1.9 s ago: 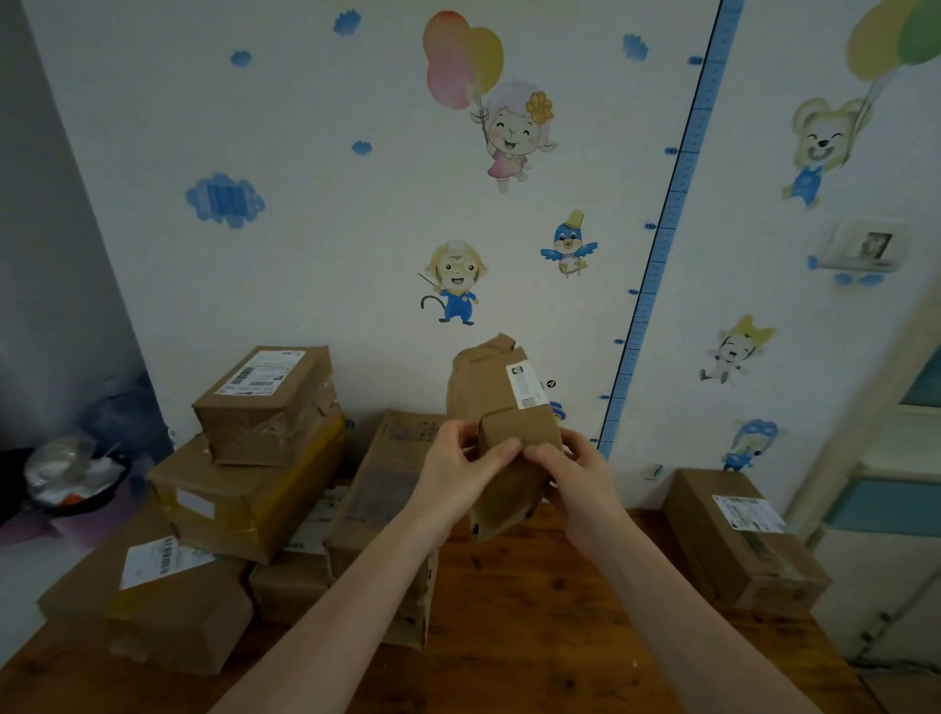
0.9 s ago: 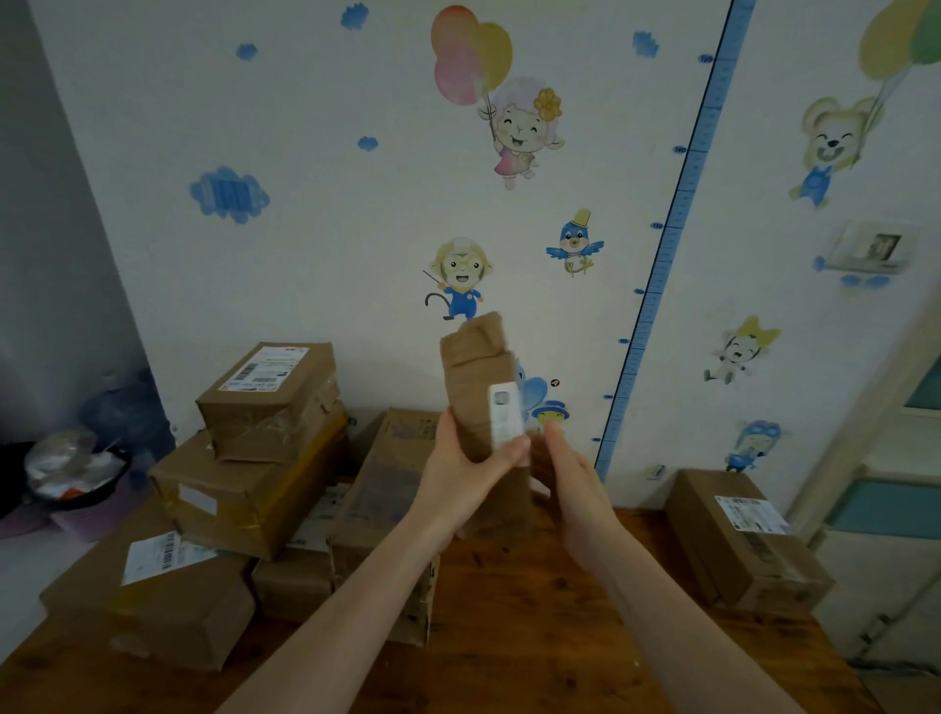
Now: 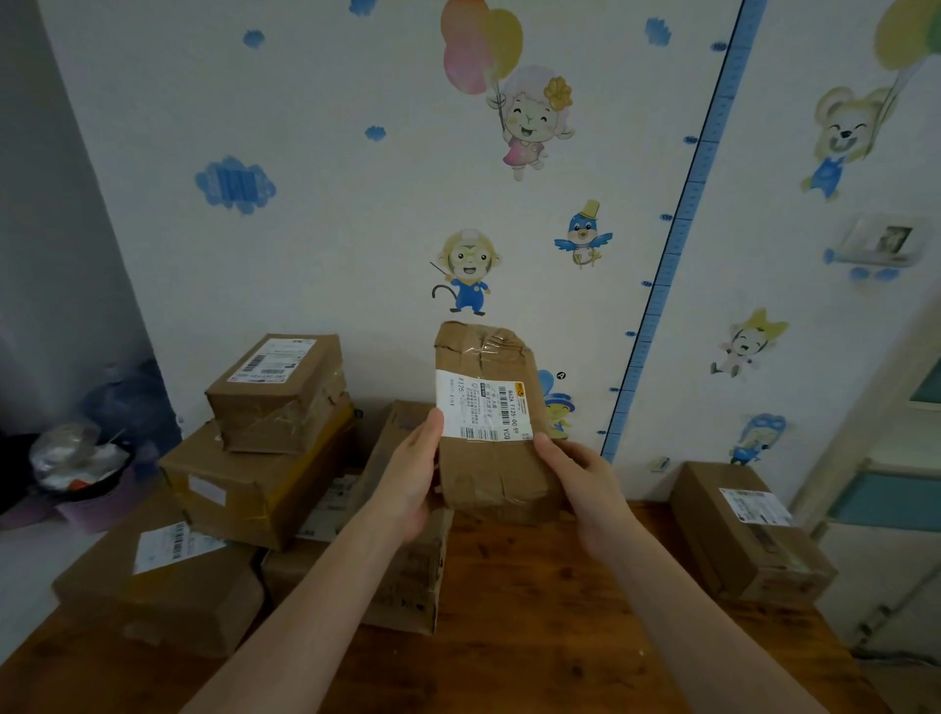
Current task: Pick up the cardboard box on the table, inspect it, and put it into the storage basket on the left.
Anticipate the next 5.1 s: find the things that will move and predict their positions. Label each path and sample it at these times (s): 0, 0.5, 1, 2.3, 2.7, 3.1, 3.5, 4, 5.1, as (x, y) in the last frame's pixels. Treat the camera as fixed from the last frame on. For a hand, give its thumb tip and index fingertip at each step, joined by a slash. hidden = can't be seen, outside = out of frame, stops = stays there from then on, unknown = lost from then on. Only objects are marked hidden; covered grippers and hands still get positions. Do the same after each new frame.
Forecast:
small crumpled cardboard box: (493, 424) (504, 443) (569, 496) outside outside outside outside outside (772, 666)
left hand: (439, 412)/(464, 412) (465, 429)/(470, 431) (533, 477)/(528, 474) outside outside outside outside outside (780, 682)/(758, 689)
right hand: (531, 431)/(539, 438) (542, 454)/(547, 460) (612, 511)/(615, 515) outside outside outside outside outside (805, 694)/(788, 690)

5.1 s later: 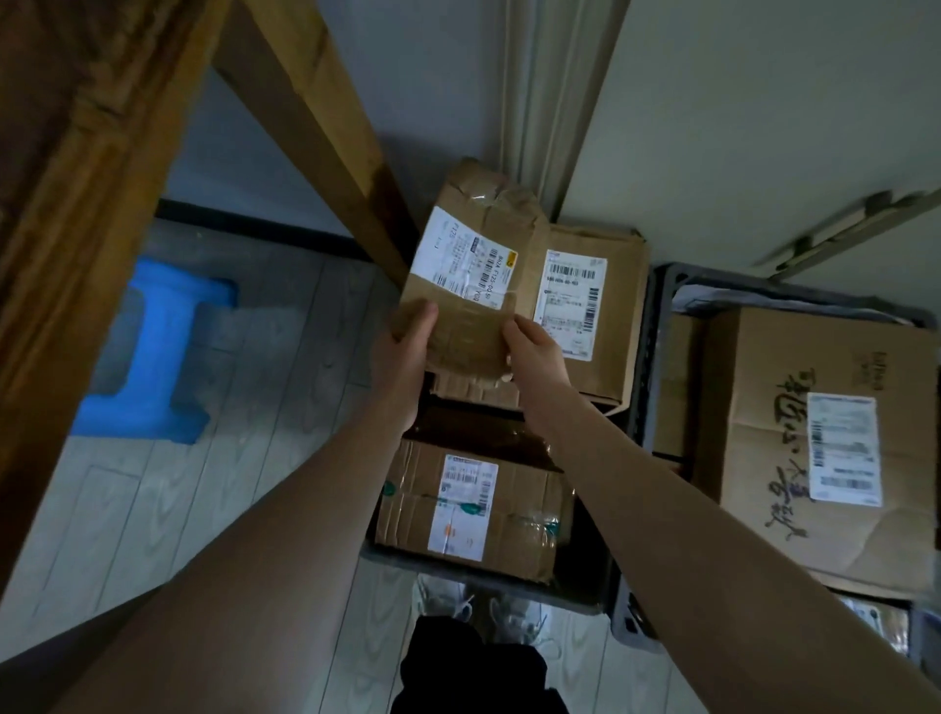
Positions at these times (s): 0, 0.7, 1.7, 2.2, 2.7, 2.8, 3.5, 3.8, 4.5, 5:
small crumpled cardboard box: (470, 272) (452, 265) (456, 286) (456, 286) (456, 286) (456, 286) hidden hidden hidden hidden
left hand: (440, 298)/(434, 303) (421, 308)/(418, 318) (436, 310)/(451, 335) (266, 225)/(358, 273) unknown
right hand: (507, 325)/(501, 313) (493, 311)/(486, 302) (555, 336)/(571, 326) (796, 274)/(739, 288) unknown

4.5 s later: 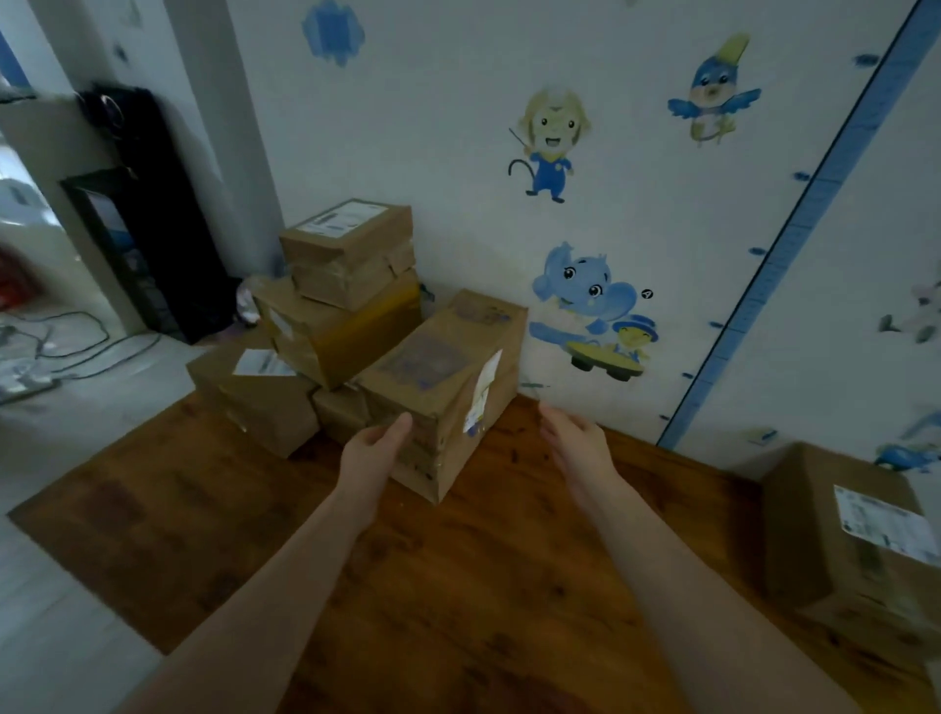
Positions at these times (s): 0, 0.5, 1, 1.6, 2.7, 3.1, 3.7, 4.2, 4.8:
large taped cardboard box with blue print: (444, 386) (447, 385) (460, 410) (484, 457) (548, 380) (555, 384) (556, 360) (556, 342) (582, 298)
left hand: (408, 413)/(387, 427) (373, 363)/(351, 368) (413, 391)/(398, 395) (443, 453)/(435, 443) (481, 372)/(480, 340) (495, 342)/(491, 316) (478, 285)/(490, 260) (479, 274)/(484, 244) (485, 292)/(493, 256)
right hand: (536, 402)/(545, 412) (454, 395)/(476, 410) (456, 402)/(492, 424) (471, 448)/(494, 457) (518, 401)/(536, 395) (535, 369)/(557, 362) (535, 285)/(570, 265) (531, 284)/(546, 263) (548, 317)/(567, 308)

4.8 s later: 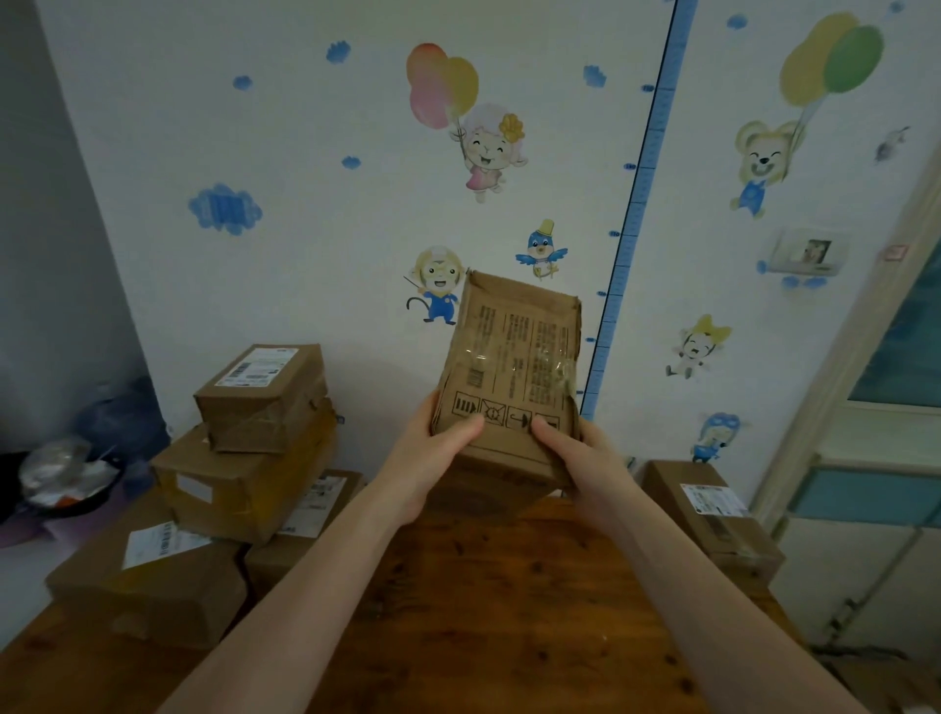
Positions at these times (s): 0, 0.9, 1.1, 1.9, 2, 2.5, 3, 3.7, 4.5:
large taped cardboard box with blue print: (507, 395) (518, 395) (509, 403) (502, 442) (506, 441) (497, 419) (505, 406) (497, 413) (497, 443)
left hand: (489, 411)/(473, 384) (480, 415)/(474, 401) (475, 435)/(467, 417) (468, 404)/(470, 391) (477, 403)/(465, 386) (493, 398)/(479, 389) (487, 442)/(475, 406) (473, 424)/(470, 400) (481, 398)/(479, 386)
right hand: (530, 417)/(533, 408) (520, 420)/(537, 409) (512, 439)/(530, 414) (523, 401)/(522, 399) (528, 409)/(527, 403) (543, 412)/(531, 415) (522, 447)/(520, 432) (519, 413)/(522, 402) (527, 407)/(527, 403)

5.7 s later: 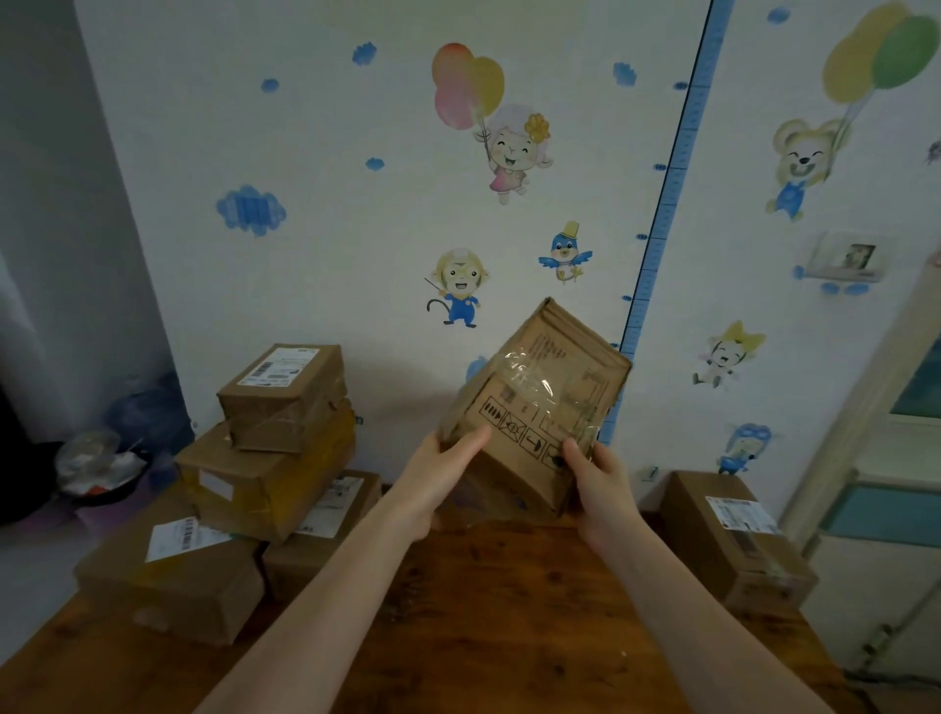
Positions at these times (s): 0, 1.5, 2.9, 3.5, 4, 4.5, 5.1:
large taped cardboard box with blue print: (532, 412) (528, 417) (514, 399) (507, 407) (513, 417) (514, 439) (516, 462)
left hand: (490, 428)/(473, 427) (464, 424)/(461, 409) (454, 438)/(432, 412) (453, 411)/(427, 397) (458, 398)/(428, 387) (457, 408)/(437, 390) (464, 398)/(438, 375)
right hand: (562, 442)/(556, 435) (632, 455)/(590, 459) (545, 448)/(570, 431) (543, 442)/(570, 424) (563, 419)/(581, 406) (559, 434)/(581, 414) (576, 414)/(597, 394)

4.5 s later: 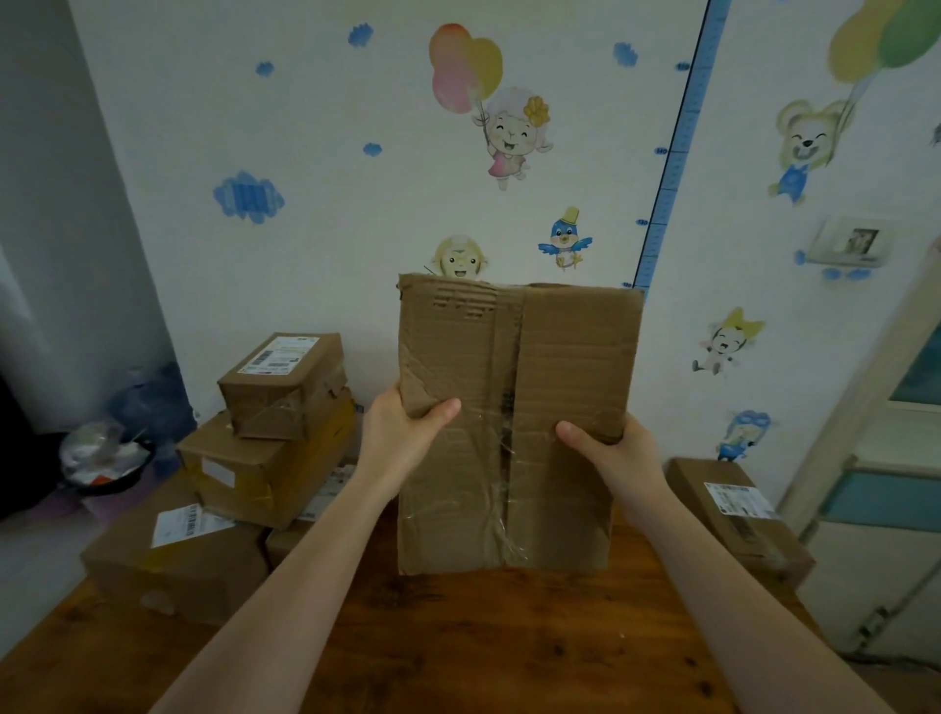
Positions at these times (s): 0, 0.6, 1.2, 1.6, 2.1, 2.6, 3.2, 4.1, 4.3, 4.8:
large taped cardboard box with blue print: (513, 423) (515, 446) (517, 412) (519, 403) (517, 403) (519, 410) (497, 382) (489, 438) (485, 443) (484, 479)
left hand: (456, 392)/(436, 375) (462, 382)/(437, 360) (462, 396)/(444, 386) (459, 409)/(443, 382) (453, 397)/(438, 376) (430, 358)/(455, 393) (442, 422)/(427, 394) (417, 436)/(423, 406) (418, 432)/(418, 404) (434, 452)/(404, 437)
right hand: (557, 418)/(580, 398) (575, 398)/(596, 378) (591, 406)/(590, 398) (569, 418)/(584, 403) (564, 414)/(582, 395) (574, 416)/(595, 389) (566, 433)/(578, 403) (561, 427)/(560, 421) (559, 429)/(554, 426) (532, 459)/(544, 455)

